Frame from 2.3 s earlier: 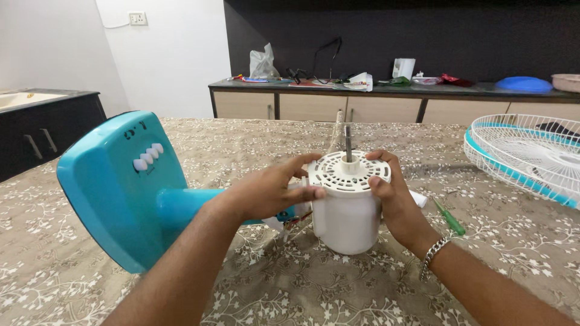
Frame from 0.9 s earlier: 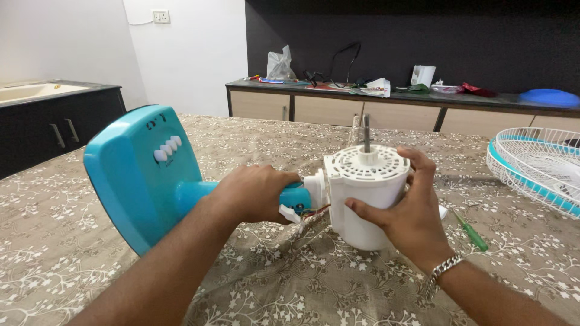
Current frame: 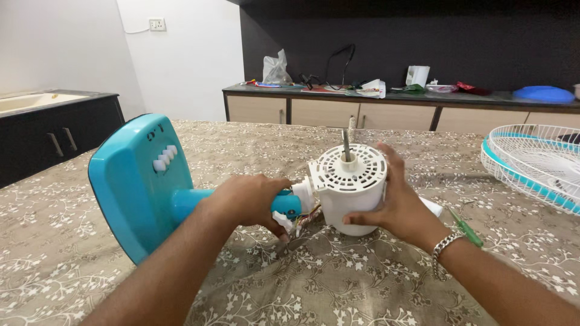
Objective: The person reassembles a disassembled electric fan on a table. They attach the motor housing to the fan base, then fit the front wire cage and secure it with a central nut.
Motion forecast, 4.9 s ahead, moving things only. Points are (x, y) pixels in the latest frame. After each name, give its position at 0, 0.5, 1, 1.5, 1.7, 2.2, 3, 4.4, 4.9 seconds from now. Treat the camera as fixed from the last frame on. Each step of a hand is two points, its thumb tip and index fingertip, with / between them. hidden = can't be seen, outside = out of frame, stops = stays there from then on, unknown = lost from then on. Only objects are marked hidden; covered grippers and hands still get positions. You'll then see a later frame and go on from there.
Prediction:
teal fan body with white motor: (207, 197) (214, 201) (213, 199) (206, 198) (213, 196) (219, 205) (220, 206) (220, 204) (215, 206)
white wire fan cage: (545, 159) (545, 159) (545, 159) (545, 159) (545, 159) (545, 159) (545, 159) (545, 126) (423, 114)
left hand: (284, 243)/(287, 188) (333, 199)/(317, 154) (335, 193)/(321, 149) (334, 202)/(326, 151) (342, 191)/(323, 153) (343, 212)/(329, 154) (348, 201)/(330, 149) stops
right hand: (346, 222)/(383, 141) (340, 214)/(377, 157) (339, 212)/(383, 160) (341, 217)/(384, 169) (343, 218)/(379, 174) (340, 229)/(375, 185) (462, 147)/(470, 160) (540, 169)/(544, 162) (449, 154)/(450, 144)

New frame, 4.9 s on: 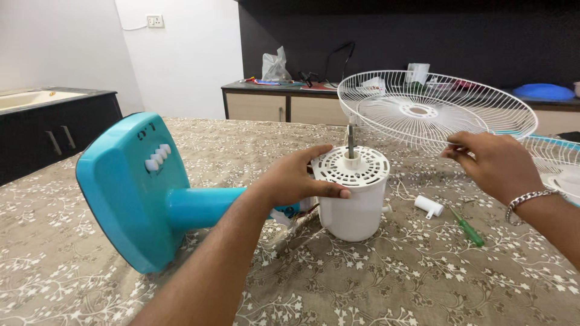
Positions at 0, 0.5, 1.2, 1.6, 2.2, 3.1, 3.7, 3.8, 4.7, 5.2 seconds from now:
teal fan body with white motor: (212, 204) (212, 204) (184, 204) (239, 201) (247, 200) (223, 194) (238, 190) (240, 193) (241, 199) (226, 199)
white wire fan cage: (426, 111) (380, 77) (345, 168) (358, 166) (352, 170) (349, 173) (351, 177) (349, 179) (351, 184) (355, 180)
left hand: (346, 199)/(328, 147) (345, 198)/(326, 154) (278, 149)/(279, 143) (250, 230)/(237, 196) (259, 225)/(241, 197) (221, 146)/(229, 136) (223, 144)/(230, 142) (225, 146)/(232, 144) (229, 169)/(227, 122) (242, 145)/(233, 132)
right hand: (450, 153)/(451, 142) (505, 149)/(501, 136) (523, 237)/(512, 227) (525, 240)/(502, 209) (359, 142)/(360, 123) (355, 144)/(353, 144) (361, 159)/(361, 148) (362, 156)/(356, 149) (359, 164)/(349, 153) (362, 159)/(354, 151)

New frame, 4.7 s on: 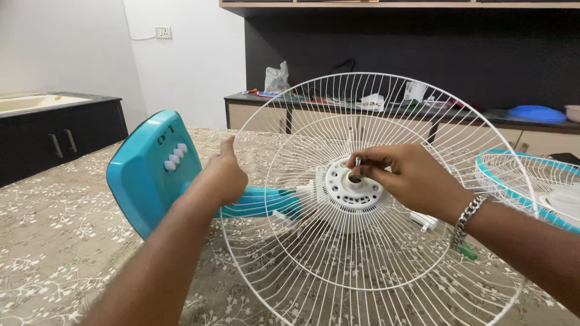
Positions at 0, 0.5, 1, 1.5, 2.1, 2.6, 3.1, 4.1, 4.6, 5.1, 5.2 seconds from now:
teal fan body with white motor: (245, 204) (231, 203) (234, 199) (207, 200) (222, 198) stops
white wire fan cage: (356, 187) (358, 185) (352, 171) (350, 177) (354, 182) (354, 181) (351, 173) stops
left hand: (233, 175)/(233, 130) (246, 152)/(238, 139) (239, 146)/(243, 141) (292, 159)/(292, 130) (360, 173)/(352, 164) (360, 163)/(350, 168) (358, 160)/(350, 161) (360, 167)/(354, 164) stops
right hand: (360, 172)/(350, 161) (363, 167)/(355, 159) (356, 152)/(351, 143) (355, 165)/(351, 155) (381, 152)/(401, 127) (460, 155)/(452, 154) (457, 139)/(447, 147) (547, 118)/(545, 131) unknown

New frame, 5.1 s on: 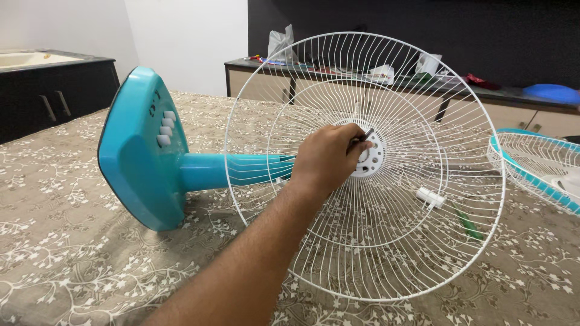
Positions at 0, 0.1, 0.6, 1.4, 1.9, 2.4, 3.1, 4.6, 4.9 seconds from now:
white plastic nut: hidden (541, 64) (375, 134) (363, 141) (359, 140) stops
left hand: (369, 145)/(360, 143) (369, 145)/(361, 142) (366, 148)/(348, 101) (376, 159)/(362, 128) (365, 160)/(354, 124) (377, 162)/(345, 126) (366, 155)/(359, 132) (374, 155)/(363, 118) (373, 158)/(362, 119)

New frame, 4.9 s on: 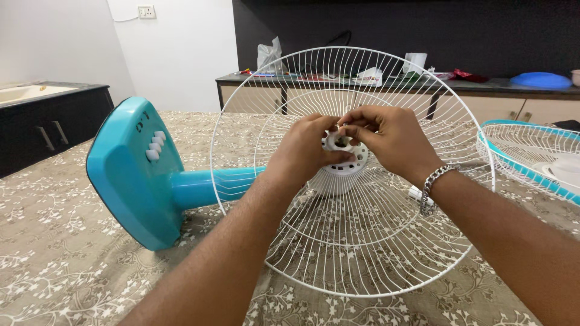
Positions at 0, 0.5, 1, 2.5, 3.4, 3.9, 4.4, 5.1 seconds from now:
left hand: (355, 162)/(342, 125) (355, 157)/(331, 126) (353, 163)/(343, 134) (351, 163)/(327, 127) (349, 170)/(347, 134) (355, 171)/(343, 130) stops

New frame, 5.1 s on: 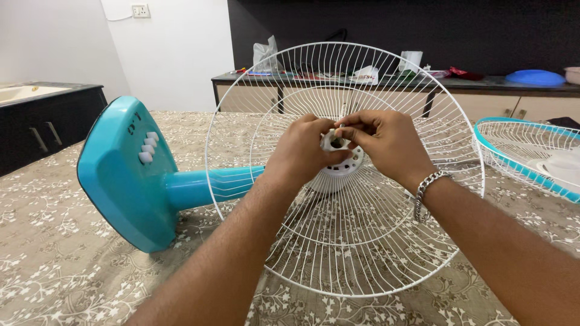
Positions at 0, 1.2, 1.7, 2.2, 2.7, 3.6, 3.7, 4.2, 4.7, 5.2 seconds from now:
left hand: (349, 158)/(336, 132) (350, 164)/(339, 137) (351, 161)/(339, 138) (352, 160)/(338, 136) (357, 157)/(338, 136) (350, 161)/(336, 109) (351, 160)/(345, 115) (353, 163)/(326, 142) (351, 165)/(344, 123) (343, 168)/(318, 157)

